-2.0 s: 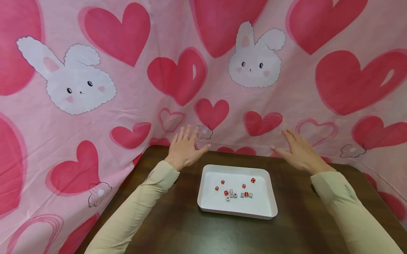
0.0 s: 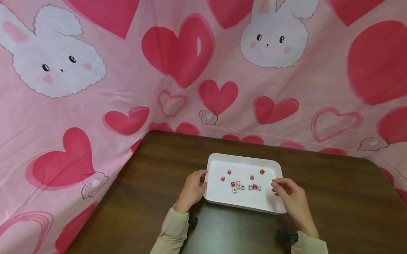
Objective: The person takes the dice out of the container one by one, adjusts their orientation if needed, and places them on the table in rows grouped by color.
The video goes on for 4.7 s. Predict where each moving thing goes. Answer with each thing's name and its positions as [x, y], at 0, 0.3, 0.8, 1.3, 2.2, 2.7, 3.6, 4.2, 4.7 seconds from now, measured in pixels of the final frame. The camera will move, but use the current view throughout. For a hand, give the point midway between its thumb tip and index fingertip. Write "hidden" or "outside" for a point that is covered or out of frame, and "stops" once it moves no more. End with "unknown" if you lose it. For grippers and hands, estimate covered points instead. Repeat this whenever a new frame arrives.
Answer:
left hand: [207, 178] [208, 178] [214, 175] [215, 179] unknown
right hand: [275, 183] [268, 184] [265, 185] [264, 187] [263, 188] [262, 189] stops

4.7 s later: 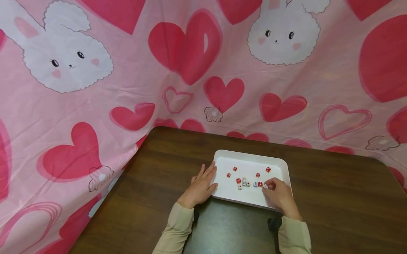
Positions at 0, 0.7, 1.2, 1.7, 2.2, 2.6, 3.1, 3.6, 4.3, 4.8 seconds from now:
white die with four red pips on top: [265, 186] [265, 185] [267, 183] [266, 179] [262, 178] [259, 182] [249, 187] [233, 193] [219, 205] [216, 209]
right hand: [266, 189] [267, 189] [267, 187] [269, 182] [262, 180] [259, 184] [249, 190] [232, 197] [218, 210] [215, 213]

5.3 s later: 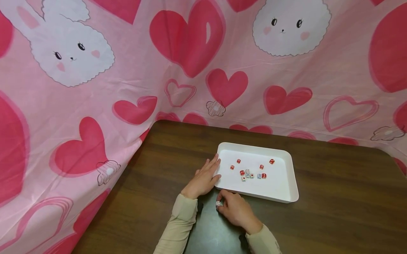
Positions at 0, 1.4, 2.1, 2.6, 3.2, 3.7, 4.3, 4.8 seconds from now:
right hand: [217, 208] [219, 207] [226, 197] [248, 180] [264, 177] [262, 178] stops

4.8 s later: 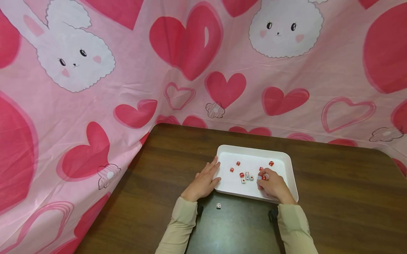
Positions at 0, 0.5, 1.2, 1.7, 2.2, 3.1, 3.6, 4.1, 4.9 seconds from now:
white die with six blue pips on top: [259, 178] [259, 178] [260, 179] [260, 178] [259, 176] [259, 176] [257, 178] [255, 183] [250, 189]
right hand: [260, 181] [260, 182] [260, 183] [260, 182] [260, 180] [260, 181] [257, 181] [255, 186] [250, 192]

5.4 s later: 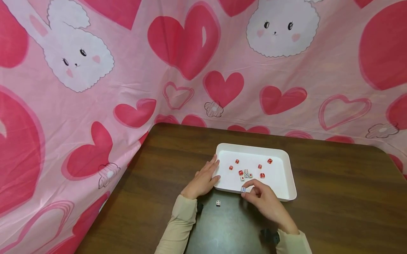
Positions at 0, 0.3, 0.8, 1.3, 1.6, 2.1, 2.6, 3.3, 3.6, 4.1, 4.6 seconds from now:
white die with six blue pips on top: [243, 190] [240, 195] [235, 202] [231, 203] stops
right hand: [243, 194] [239, 199] [234, 207] [231, 208] [231, 209] [231, 209] [232, 210] [229, 203] [238, 192] [252, 179] [252, 178]

